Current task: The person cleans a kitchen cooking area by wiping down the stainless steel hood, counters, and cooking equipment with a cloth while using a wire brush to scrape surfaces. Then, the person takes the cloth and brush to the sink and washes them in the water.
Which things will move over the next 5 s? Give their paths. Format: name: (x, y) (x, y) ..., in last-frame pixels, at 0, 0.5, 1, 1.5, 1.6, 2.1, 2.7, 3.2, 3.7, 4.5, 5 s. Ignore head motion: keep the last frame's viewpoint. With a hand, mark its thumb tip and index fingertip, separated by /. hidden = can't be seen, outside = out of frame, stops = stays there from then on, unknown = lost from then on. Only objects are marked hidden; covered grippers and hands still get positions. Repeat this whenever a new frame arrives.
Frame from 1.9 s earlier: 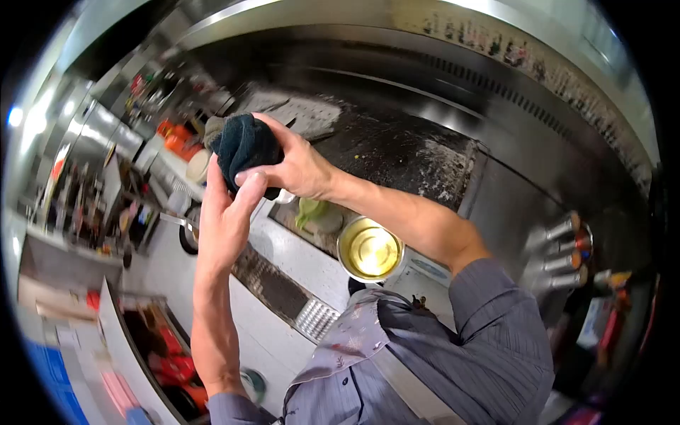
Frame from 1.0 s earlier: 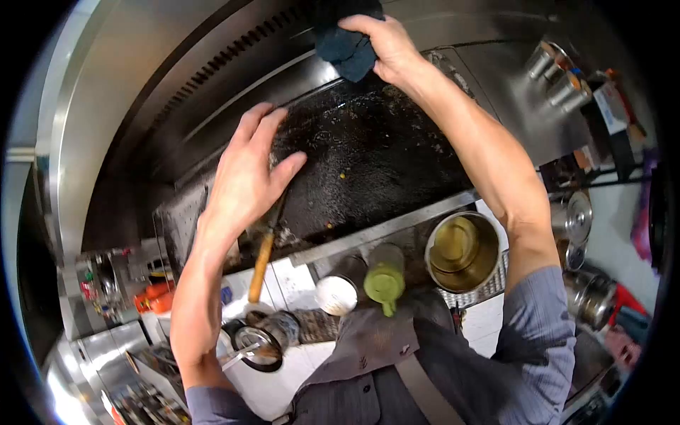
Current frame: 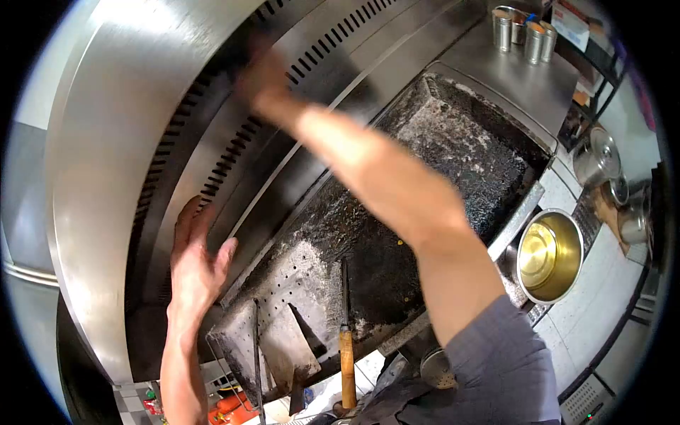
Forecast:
dark teal cloth: (236, 53) (190, 126) (163, 191) (192, 113) (161, 186) (141, 269) (147, 238) (156, 205) (142, 315) (142, 303) (208, 210)
left hand: (230, 243)/(209, 206) (224, 246)/(209, 219) (198, 324)/(182, 302) (199, 328)/(182, 314) (197, 345)/(179, 331) (189, 369)/(173, 360) (201, 378)/(187, 370) (204, 369)/(192, 360) (208, 378)/(195, 370) (213, 385)/(200, 377) (216, 372)/(201, 362)
right hand: (232, 67)/(238, 43) outside (146, 227)/(133, 207) (195, 142)/(169, 133) (169, 187)/(144, 185) (150, 265)/(140, 262) (139, 306)/(133, 306) (165, 203)/(156, 210) (135, 308)/(131, 309) (148, 302)/(143, 303) (221, 219)/(218, 209)

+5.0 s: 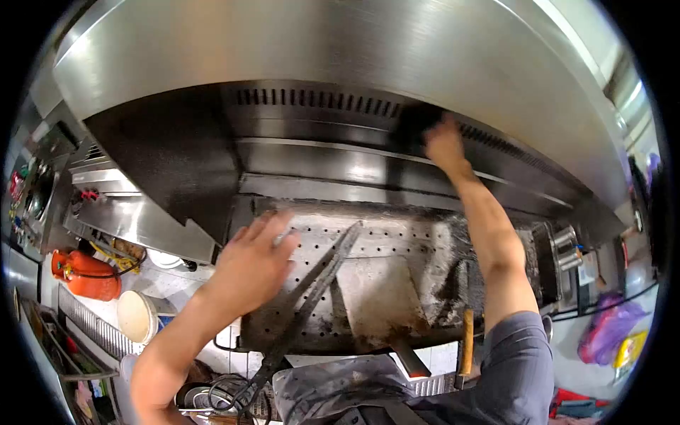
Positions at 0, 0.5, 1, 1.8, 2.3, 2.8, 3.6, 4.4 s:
dark teal cloth: (419, 126) (233, 99) (268, 111) (315, 164) (390, 115) (461, 132) (490, 145) (530, 162)
left hand: (286, 267)/(292, 236) (225, 267)/(222, 238) (229, 259)/(225, 227) (303, 140)/(327, 142) (371, 130)/(386, 123) (451, 128)/(461, 128) (484, 160)/(487, 154) (524, 169)/(528, 170)
right hand: (422, 145)/(425, 137) (237, 111)/(238, 105) (282, 109)/(283, 107) (315, 180)/(332, 140) (500, 294)/(518, 274) (502, 312)/(514, 295) (565, 318)/(577, 304) (564, 323)/(571, 311)

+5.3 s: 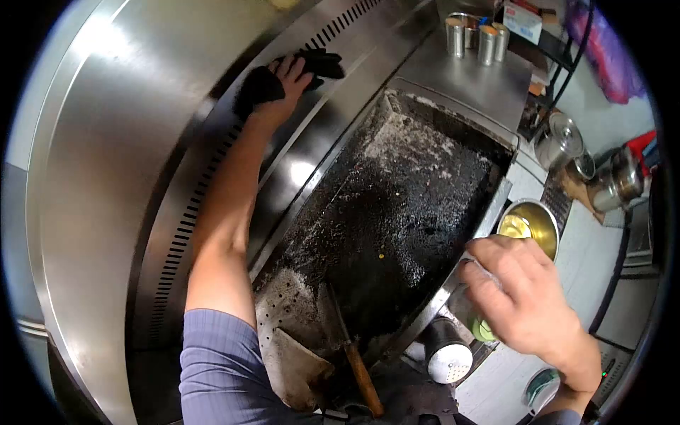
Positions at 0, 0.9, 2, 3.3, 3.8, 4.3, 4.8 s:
dark teal cloth: (285, 79) (209, 240) (261, 162) (336, 122) (334, 118) (346, 141) (287, 226)
wire brush with wooden handle: (347, 344) (343, 350) (379, 286) stops
left hand: (295, 84)/(305, 74) (204, 249)/(212, 236) (260, 152)/(270, 139) (324, 111)/(314, 104) (364, 140)/(370, 113) (349, 169)/(357, 155) (283, 252)/(294, 245)
right hand: (479, 295)/(477, 269) (364, 414)/(357, 390) (459, 188)/(449, 174) (408, 117)/(412, 81) unknown

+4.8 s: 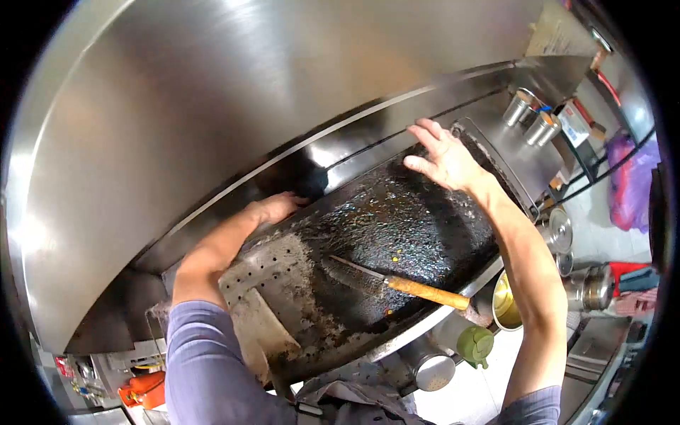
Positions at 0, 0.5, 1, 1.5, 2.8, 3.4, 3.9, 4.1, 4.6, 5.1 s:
dark teal cloth: (306, 193) (344, 167) (309, 186) (211, 253) (182, 262) (193, 269) (204, 258) (241, 238) hidden hidden
left hand: (292, 216)/(303, 215) (344, 175)/(359, 156) (287, 220)/(300, 215) (204, 257)/(209, 256) (184, 281)/(185, 275) (183, 276)/(188, 270) (192, 240)/(197, 231) (220, 204)/(224, 192) (184, 255)/(186, 242) (175, 256)/(170, 244)
right hand: (410, 165)/(414, 130) (416, 190)/(414, 158) (354, 181)/(355, 159) (280, 223)/(286, 199) (217, 240)/(234, 219) (200, 264)/(218, 244) (199, 261)/(202, 234) (229, 216)/(236, 196) (364, 132)/(369, 128) (243, 175)/(254, 165)

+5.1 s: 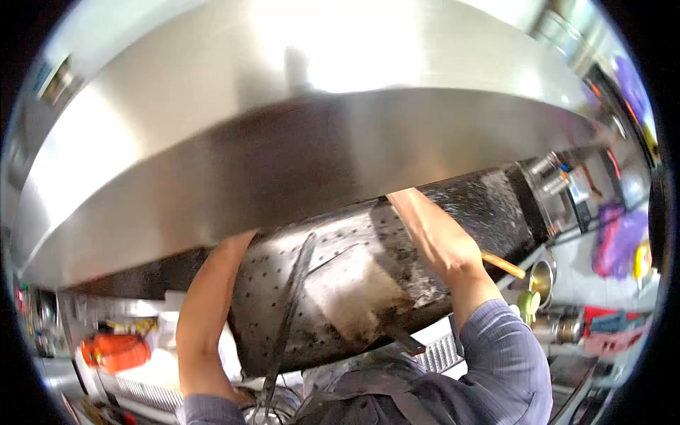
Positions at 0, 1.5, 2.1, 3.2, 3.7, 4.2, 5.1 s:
dark teal cloth: hidden hidden (352, 162) (142, 277) (119, 205) (183, 256) (224, 249)
left hand: (281, 192)/(269, 179) (369, 182)/(366, 181) (273, 223)/(270, 205) (181, 322)/(181, 314) (171, 346)/(172, 339) (183, 334)/(184, 328) (192, 341)/(193, 337)
right hand: (373, 140)/(379, 136) (471, 126)/(470, 122) (309, 139)/(320, 128) (141, 288)/(137, 258) (107, 203)/(108, 179) (168, 229)/(171, 231) (216, 258)/(208, 235)

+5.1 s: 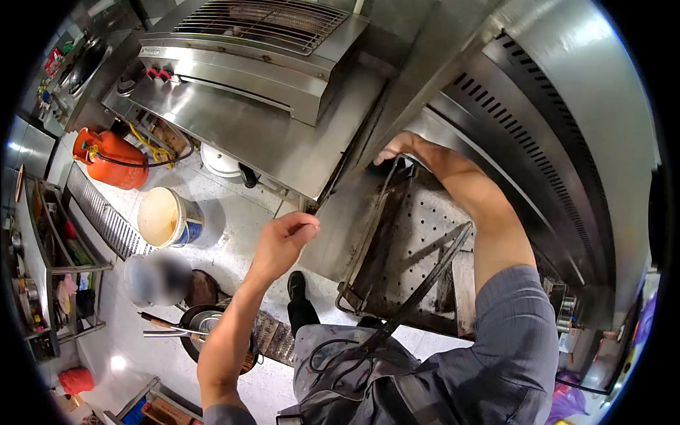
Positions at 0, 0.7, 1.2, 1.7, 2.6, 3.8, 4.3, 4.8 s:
dark teal cloth: (382, 166) (365, 171) (353, 175) (328, 224) (311, 329) (271, 337) (282, 352) (249, 372)
wire brush with wooden handle: (525, 320) (525, 320) (525, 320) (525, 320) (525, 320) (548, 318) (343, 408) (217, 392)
left hand: (313, 231)/(316, 227) (373, 186)/(380, 161) (363, 200)/(367, 188) (348, 252)/(353, 240) (307, 321)/(302, 313) (246, 341)/(255, 329) (259, 355)/(261, 340) (226, 379)/(245, 367)
right hand: (375, 166)/(370, 139) (442, 157)/(435, 146) (457, 210)/(451, 199) (485, 254)/(479, 244) (533, 298)/(531, 287) (548, 321)/(553, 313) (359, 418)/(348, 401) (253, 401)/(233, 390)

